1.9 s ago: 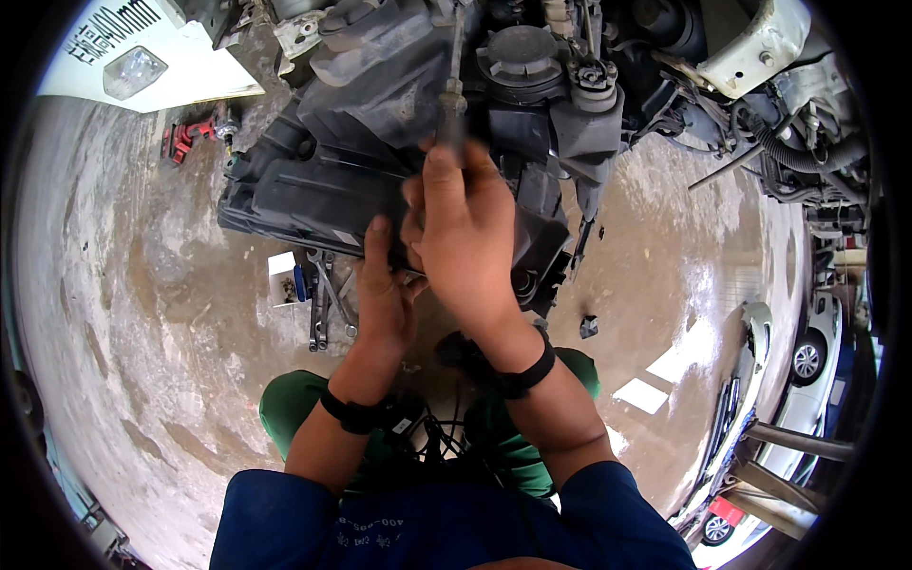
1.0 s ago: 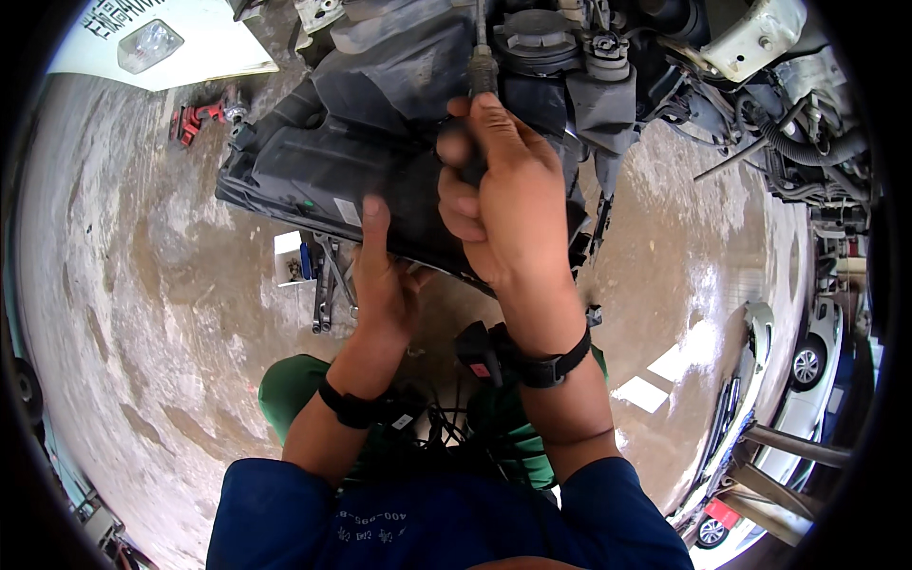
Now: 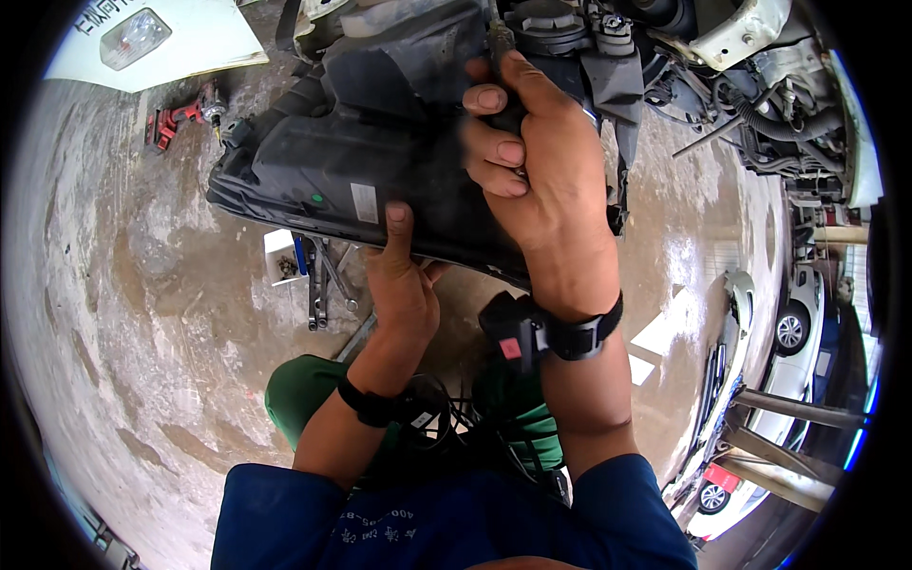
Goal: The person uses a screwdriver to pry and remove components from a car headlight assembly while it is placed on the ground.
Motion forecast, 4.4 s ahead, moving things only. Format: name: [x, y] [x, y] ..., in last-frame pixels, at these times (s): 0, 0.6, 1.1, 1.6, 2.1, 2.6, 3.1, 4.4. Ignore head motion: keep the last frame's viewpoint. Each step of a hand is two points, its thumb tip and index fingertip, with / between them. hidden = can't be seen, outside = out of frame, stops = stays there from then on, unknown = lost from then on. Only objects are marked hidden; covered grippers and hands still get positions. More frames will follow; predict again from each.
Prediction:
black headlight assembly: [418, 121] [421, 118] [422, 115] [363, 123] [418, 117] [435, 107] [423, 110] [418, 111]
flathead screwdriver: [500, 38] [502, 44] [496, 42] [476, 25] [506, 24] [504, 64] [489, 56] [487, 45]
left hand: [395, 206]/[413, 199] [401, 201]/[400, 194] [400, 203]/[402, 197] [401, 216]/[413, 209] [388, 196]/[402, 192] [390, 183]/[417, 179] [403, 178]/[421, 180] [403, 177]/[423, 169]
right hand: [522, 61]/[496, 73] [520, 78]/[479, 93] [498, 67]/[465, 76] [470, 46]/[435, 57] [532, 54]/[512, 51] [494, 101]/[485, 130] [477, 86]/[465, 116] [498, 72]/[467, 99]

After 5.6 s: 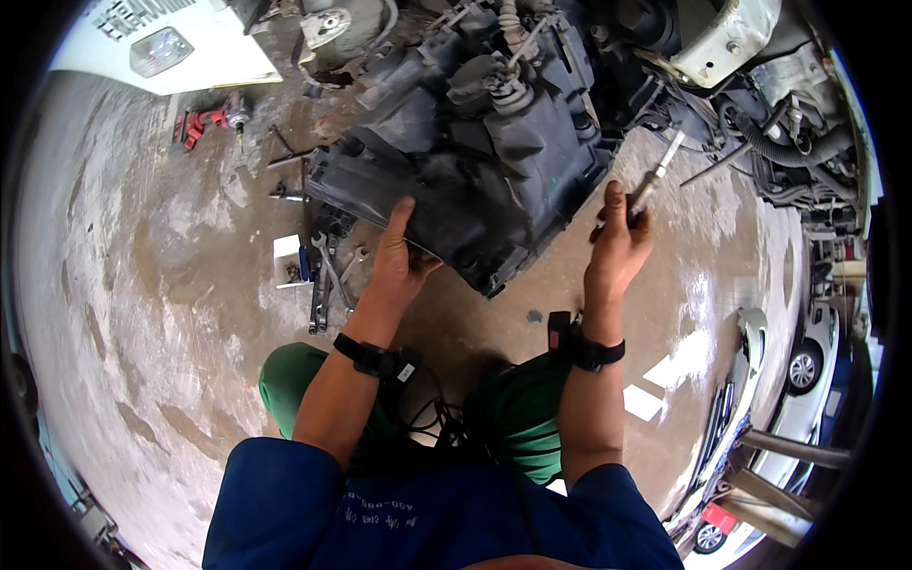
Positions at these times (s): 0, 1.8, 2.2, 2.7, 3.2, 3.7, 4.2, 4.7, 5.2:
black headlight assembly: [470, 150] [482, 217] [463, 228] [472, 253] [439, 245] [447, 257] stops
flathead screwdriver: [651, 181] [612, 212] [584, 214] [578, 252] [565, 267] [533, 259] [523, 257] [515, 266] [523, 263]
grey corrugated wiring harness with plug: [512, 28] [512, 28] [451, 101] [440, 127] [428, 143] [431, 151] stops
left hand: [413, 200]/[431, 203] [448, 266]/[422, 285] [465, 130]/[443, 129] [448, 151]/[437, 165] [433, 173]/[433, 186] [439, 179]/[434, 191] stops
right hand: [620, 184]/[613, 202] [575, 216]/[583, 232] [546, 233]/[557, 251] [546, 286]/[563, 301] [561, 288]/[578, 282] [544, 291]/[554, 265] [539, 288]/[548, 262] [519, 304]/[521, 286] [537, 289]/[546, 269]

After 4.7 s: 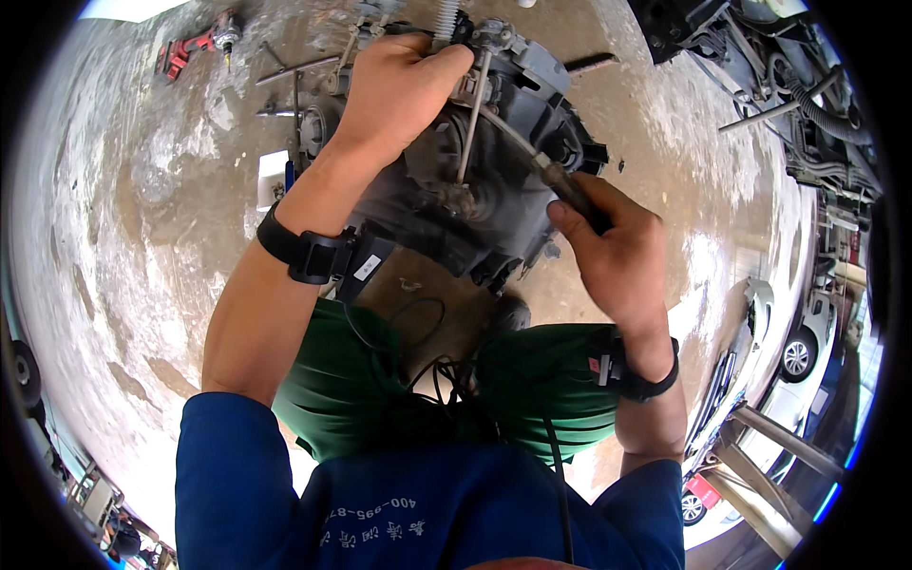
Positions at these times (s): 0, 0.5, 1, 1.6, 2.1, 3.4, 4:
black headlight assembly: [456, 157] [457, 161] [452, 158] [456, 166] [452, 171] [453, 189] [452, 192]
flathead screwdriver: [551, 172] [565, 167] [554, 168] [566, 154] [566, 153] [562, 151] [564, 161]
right hand: [556, 221]/[558, 199] [583, 201]/[593, 177] [568, 197]/[565, 191] [589, 193]/[605, 163] [581, 181]/[578, 180] [584, 184]/[582, 176] [588, 193]/[589, 172]

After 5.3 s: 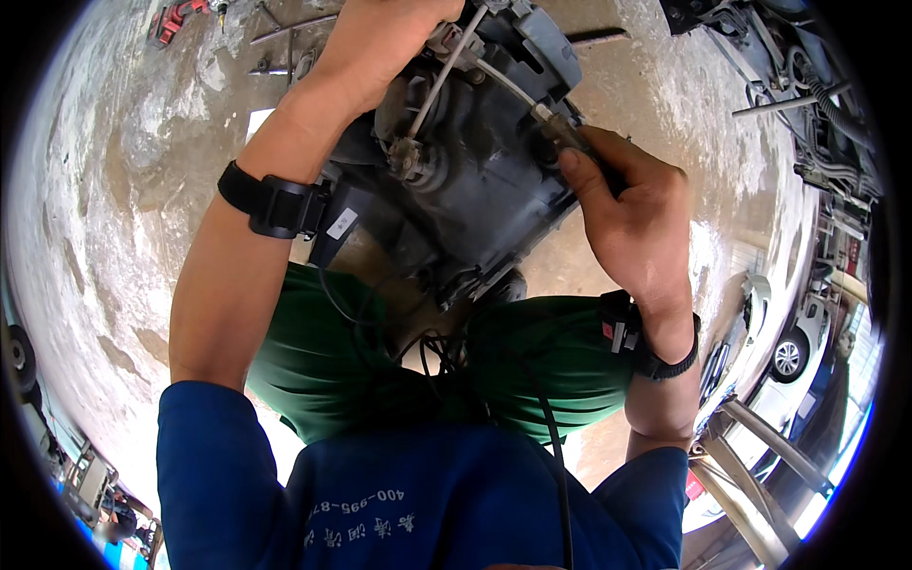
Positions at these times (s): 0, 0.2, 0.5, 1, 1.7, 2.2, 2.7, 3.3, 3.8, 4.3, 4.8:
black headlight assembly: [456, 150] [452, 137] [469, 132] [526, 149] [517, 127] [538, 126] [508, 143] [514, 143] [507, 133] [509, 138] [503, 142]
flathead screwdriver: [551, 123] [565, 120] [673, 109] [709, 141] [691, 141] [705, 159] [694, 191] [672, 226] [684, 229] [742, 115] [667, 9]
left hand: [447, 1]/[441, 25] [432, 5]/[429, 22] [438, 4]/[434, 20] outside/[466, 1] outside/[452, 3] outside/[470, 2] outside/[489, 36] outside/[508, 47] outside/[499, 50] outside/[505, 53] outside/[526, 58]
right hand: [572, 153]/[578, 140] [605, 147]/[616, 151] [631, 103]/[623, 124] [635, 191]/[674, 215] [627, 200]/[658, 198] [639, 208]/[668, 213] [627, 239]/[658, 253] [623, 264]/[647, 282] [722, 314]/[732, 243] [855, 201]/[826, 118] unknown

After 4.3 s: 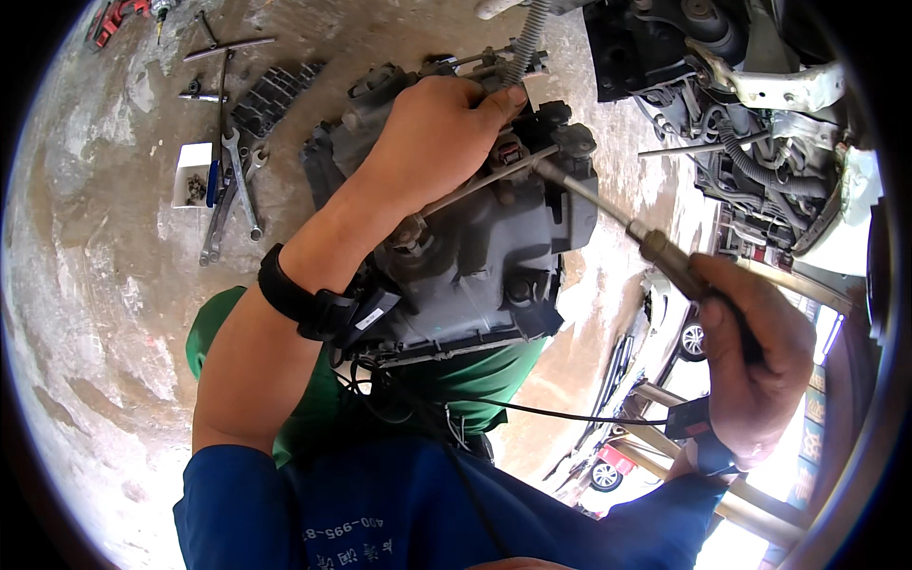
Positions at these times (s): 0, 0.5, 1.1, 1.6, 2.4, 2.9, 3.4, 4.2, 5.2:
black headlight assembly: [463, 221] [456, 222] [456, 224] [455, 225] [462, 226] [450, 222] [455, 224] [463, 236] [458, 243]
flathead screwdriver: [653, 244] [627, 181] [617, 163] [617, 194] [628, 197] [619, 212] [652, 238] [600, 258] [599, 253]
left hand: [527, 92]/[464, 138] [517, 94]/[481, 144] [522, 93]/[478, 146] [534, 97]/[486, 139] [542, 102]/[478, 142] [531, 93]/[476, 137] [527, 97]/[482, 128] [515, 107]/[496, 118] [482, 124]/[474, 123]
right hand: [723, 299]/[714, 256] [723, 203]/[696, 199] [723, 167]/[704, 131] [715, 226]/[688, 200] [704, 211]/[680, 197] [700, 246]/[683, 224] [729, 293]/[709, 266] [653, 312]/[647, 283] [651, 302]/[648, 271]

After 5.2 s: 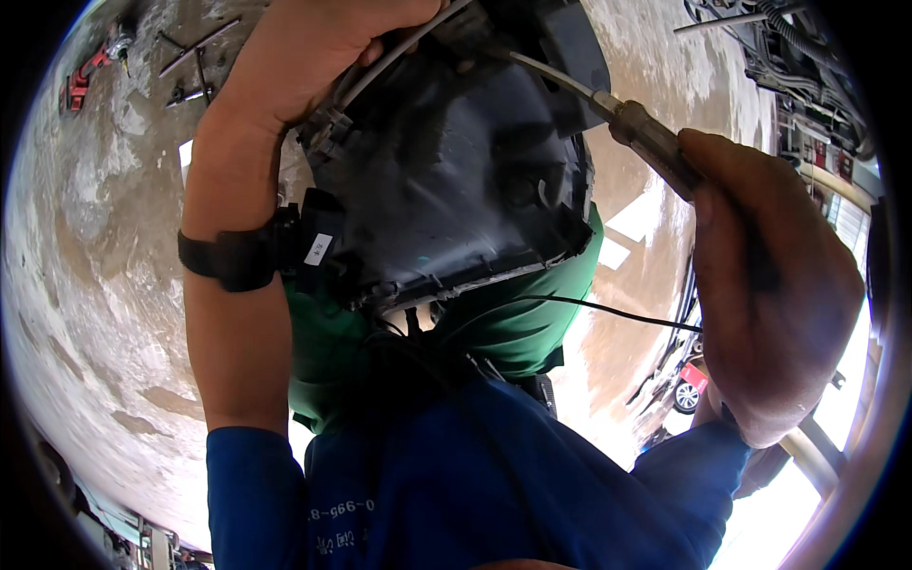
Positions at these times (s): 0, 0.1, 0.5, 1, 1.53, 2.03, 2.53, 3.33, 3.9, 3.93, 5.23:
black headlight assembly: [449, 150] [449, 151] [450, 158] [436, 153] [416, 151] [406, 149] [402, 136] [438, 188] [446, 163] [445, 164] [439, 173]
flathead screwdriver: [628, 121] [625, 120] [624, 123] [586, 130] [553, 118] [544, 102] [656, 23] [750, 68] outside outside [611, 7]
left hand: [427, 1]/[426, 8] [430, 1]/[429, 10] outside/[438, 6] outside/[416, 11] [406, 3]/[400, 18] [400, 3]/[396, 19] [393, 6]/[388, 18] [417, 21]/[413, 48] outside/[411, 8] outside/[416, 6] outside
right hand: [722, 194]/[709, 142] [722, 194]/[705, 143] [712, 200]/[703, 148] [642, 205]/[647, 151] [594, 202]/[598, 155] [607, 182]/[607, 137] [607, 66]/[596, 75] [588, 100]/[654, 144] [559, 21]/[597, 70] [560, 20]/[595, 69] [529, 52]/[569, 78]

